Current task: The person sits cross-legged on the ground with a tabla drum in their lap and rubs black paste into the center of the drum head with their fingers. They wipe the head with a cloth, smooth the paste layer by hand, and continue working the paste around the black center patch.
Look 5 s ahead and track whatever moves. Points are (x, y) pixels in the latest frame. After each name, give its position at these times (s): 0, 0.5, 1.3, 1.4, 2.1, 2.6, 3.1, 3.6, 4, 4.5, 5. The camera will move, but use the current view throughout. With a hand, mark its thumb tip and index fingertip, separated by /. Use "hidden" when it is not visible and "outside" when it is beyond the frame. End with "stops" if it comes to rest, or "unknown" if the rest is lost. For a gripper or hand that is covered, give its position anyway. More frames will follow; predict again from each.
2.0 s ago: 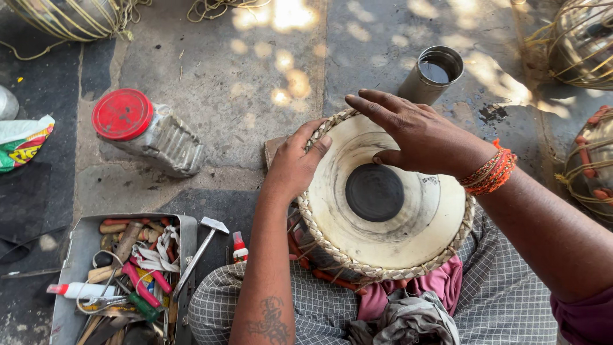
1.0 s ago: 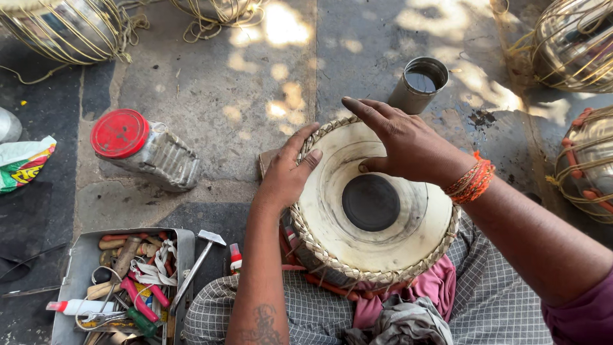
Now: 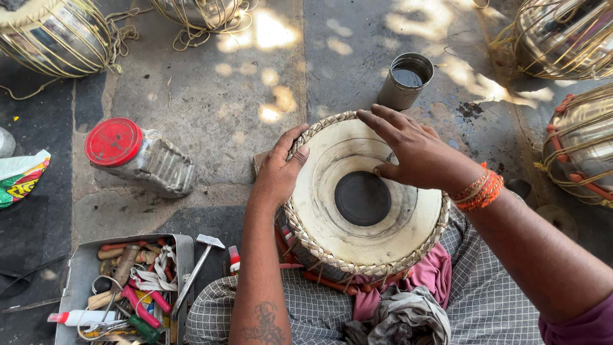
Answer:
left hand: (308, 146)/(304, 126) (307, 143)/(290, 126) (311, 151)/(305, 127) (310, 151)/(304, 128) (299, 149)/(290, 138) (313, 151)/(300, 135) (311, 153)/(299, 136) (312, 150)/(304, 133) (313, 150)/(305, 132) (306, 148)/(301, 137) (293, 151)/(289, 143)
right hand: (377, 175)/(359, 110) (370, 158)/(367, 85) (359, 173)/(328, 107) (360, 173)/(329, 108) (363, 167)/(336, 99) (350, 183)/(298, 123) (357, 179)/(300, 130) (360, 179)/(307, 128) (368, 175)/(322, 121) (375, 174)/(345, 113) (390, 179)/(372, 108)

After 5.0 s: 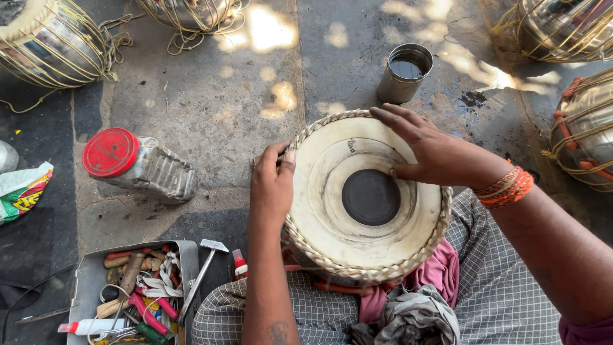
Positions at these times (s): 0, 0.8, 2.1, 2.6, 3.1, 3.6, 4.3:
left hand: (291, 151)/(287, 143) (306, 149)/(301, 131) (287, 153)/(282, 140) (306, 150)/(304, 133) (305, 151)/(301, 135) (292, 149)/(291, 137) (306, 149)/(304, 131)
right hand: (392, 175)/(370, 103) (375, 172)/(353, 101) (395, 172)/(395, 99) (371, 167)/(354, 95) (381, 173)/(366, 104) (398, 177)/(391, 106) (363, 165)/(330, 96)

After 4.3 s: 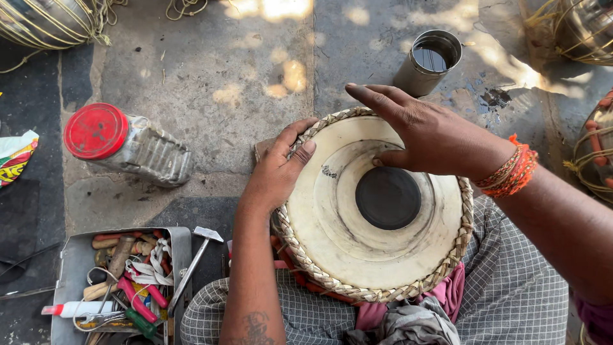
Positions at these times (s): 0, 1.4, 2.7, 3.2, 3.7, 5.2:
tabla drum with braided rim and black center patch: (372, 206) (370, 205) (370, 205) (369, 204) (368, 201) (345, 195)
left hand: (315, 142)/(314, 120) (305, 140)/(300, 133) (310, 140)/(303, 129) (307, 135)/(304, 132) (301, 133)/(296, 136) (395, 252)/(381, 188)
right hand: (376, 165)/(348, 84) (412, 178)/(408, 101) (399, 165)/(391, 93) (416, 172)/(414, 100) (418, 174)/(423, 106) (424, 228)/(433, 177)

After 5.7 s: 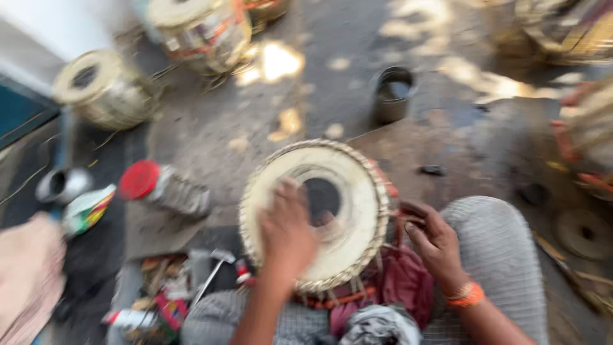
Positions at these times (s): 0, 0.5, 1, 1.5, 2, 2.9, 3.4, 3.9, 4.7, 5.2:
tabla drum with braided rim and black center patch: (318, 218) (310, 222) (309, 218) (307, 218) (308, 215) (312, 216) (312, 215) (314, 221) (319, 220) (336, 223)
smooth black polishing stone: (533, 194) (535, 189) (538, 200) (513, 256) (515, 289) (552, 265) hidden hidden (418, 219) (306, 248)
left hand: (336, 235)/(308, 193) (342, 260)/(315, 202) (355, 249)/(321, 195) (343, 235)/(315, 189) (326, 214)/(289, 182) (359, 240)/(325, 189) (347, 231)/(317, 187) (355, 230)/(316, 181) (377, 303)/(380, 260) (280, 186)/(277, 170)
right hand: (410, 222)/(405, 203) (517, 184)/(531, 169) (517, 199)/(538, 184) (486, 244)/(502, 244) (490, 272)/(501, 270) (571, 228)/(540, 240) unknown

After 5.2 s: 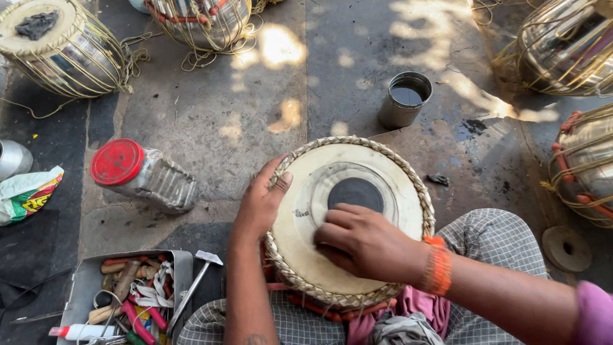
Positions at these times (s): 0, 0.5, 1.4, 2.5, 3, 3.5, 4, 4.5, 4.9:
tabla drum with braided rim and black center patch: (347, 224) (355, 225) (373, 218) (365, 224) (367, 226) (371, 224) (376, 220) stops
left hand: (290, 181)/(284, 163) (289, 174)/(290, 162) (303, 166)/(304, 150) (299, 182)/(300, 156) (299, 182)/(299, 158) (303, 182)/(300, 158) (308, 185)/(303, 157) stops
right hand: (327, 254)/(325, 241) (328, 236)/(336, 222) (352, 207)/(361, 201) (358, 169)/(365, 158) (366, 188)/(370, 178) (362, 201)/(363, 192) (362, 204)/(362, 198) (351, 193)/(348, 188) (353, 206)/(349, 199)

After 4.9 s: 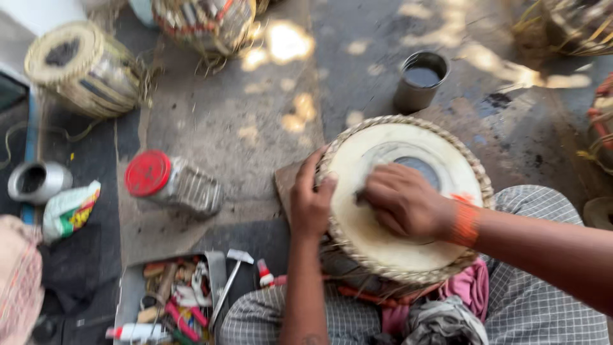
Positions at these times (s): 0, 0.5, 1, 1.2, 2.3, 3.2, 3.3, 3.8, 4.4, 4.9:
tabla drum with braided rim and black center patch: (402, 205) (400, 203) (387, 210) (376, 216) (377, 214) (381, 212) (375, 211) (378, 212) (382, 210) (384, 207)
left hand: (329, 179)/(319, 152) (334, 181)/(318, 152) (325, 186)/(313, 159) (309, 186)/(304, 167) (326, 151)/(336, 139) (325, 153)/(331, 139) (323, 153)/(330, 138) (327, 153)/(333, 137) (317, 162)/(311, 147) (324, 156)/(321, 141)
right hand: (376, 195)/(372, 188) (369, 175)/(367, 169) (359, 166)/(364, 156) (364, 219)/(364, 207) (333, 186)/(343, 174) (353, 222)/(359, 211) (328, 193)/(335, 183) (336, 195)/(342, 185) (341, 170)/(349, 160) (350, 174)/(354, 161)

